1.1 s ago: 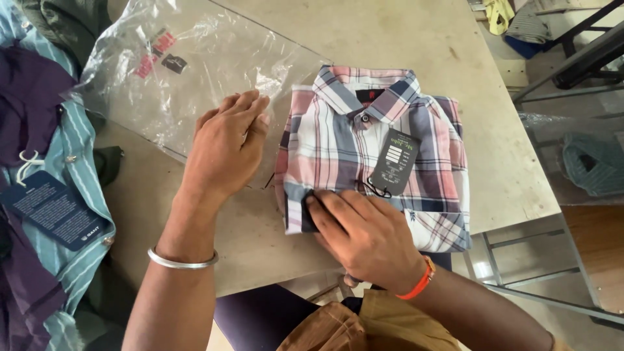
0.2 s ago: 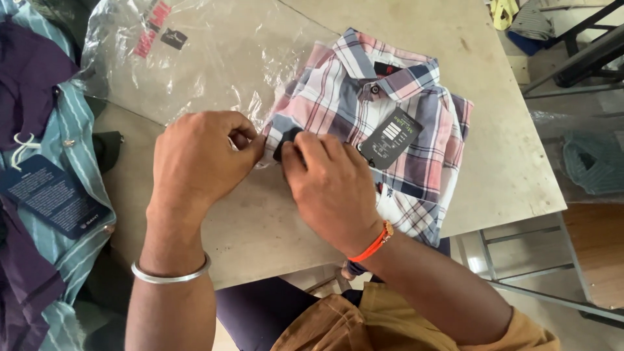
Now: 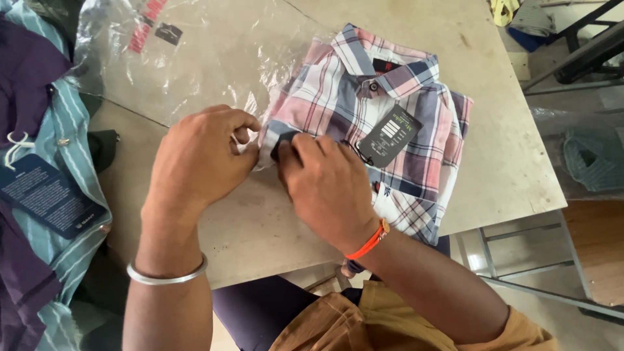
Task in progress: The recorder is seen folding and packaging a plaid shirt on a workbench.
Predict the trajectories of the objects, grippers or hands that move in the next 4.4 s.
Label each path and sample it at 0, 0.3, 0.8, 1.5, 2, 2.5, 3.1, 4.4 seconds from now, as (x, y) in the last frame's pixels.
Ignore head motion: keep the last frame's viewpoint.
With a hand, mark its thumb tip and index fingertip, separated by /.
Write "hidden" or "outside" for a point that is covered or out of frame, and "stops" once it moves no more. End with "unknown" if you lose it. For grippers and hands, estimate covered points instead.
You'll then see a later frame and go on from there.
folded plaid shirt: (371, 137) (366, 136) (359, 134) (349, 142) (353, 145) (341, 150) (351, 174) (327, 165)
clear plastic bag with red logo: (195, 63) (184, 53) (170, 51) (174, 66) (184, 61) (190, 49) (209, 43) (192, 26)
left hand: (253, 145)/(255, 127) (249, 158)/(258, 132) (242, 175)/(254, 145) (252, 178)/(260, 134) (258, 169)/(264, 133) (308, 80)/(296, 42) (305, 58)/(312, 54) (316, 64)/(326, 50)
right hand: (289, 163)/(286, 145) (280, 171)/(278, 159) (270, 185)/(272, 179) (373, 87)/(402, 33) (382, 68)/(378, 66) (383, 70)/(374, 74) (377, 66)/(360, 77) (333, 54)/(347, 35)

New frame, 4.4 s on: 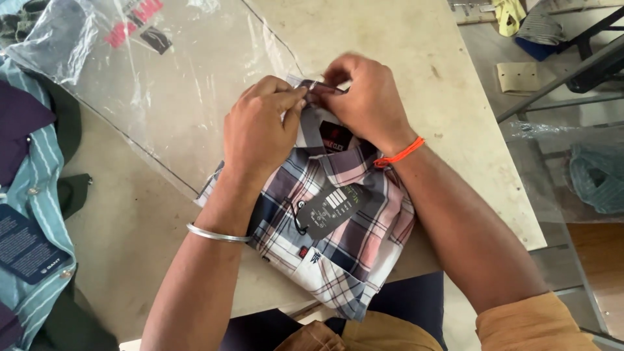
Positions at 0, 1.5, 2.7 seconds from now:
folded plaid shirt: (314, 200) (335, 194) (322, 192)
clear plastic bag with red logo: (171, 83) (215, 94) (193, 103)
left hand: (297, 104)/(306, 90) (217, 199)/(209, 178) (222, 207)/(217, 178)
right hand: (314, 92)/(328, 72) (295, 271)/(279, 237) (243, 228)/(238, 193)

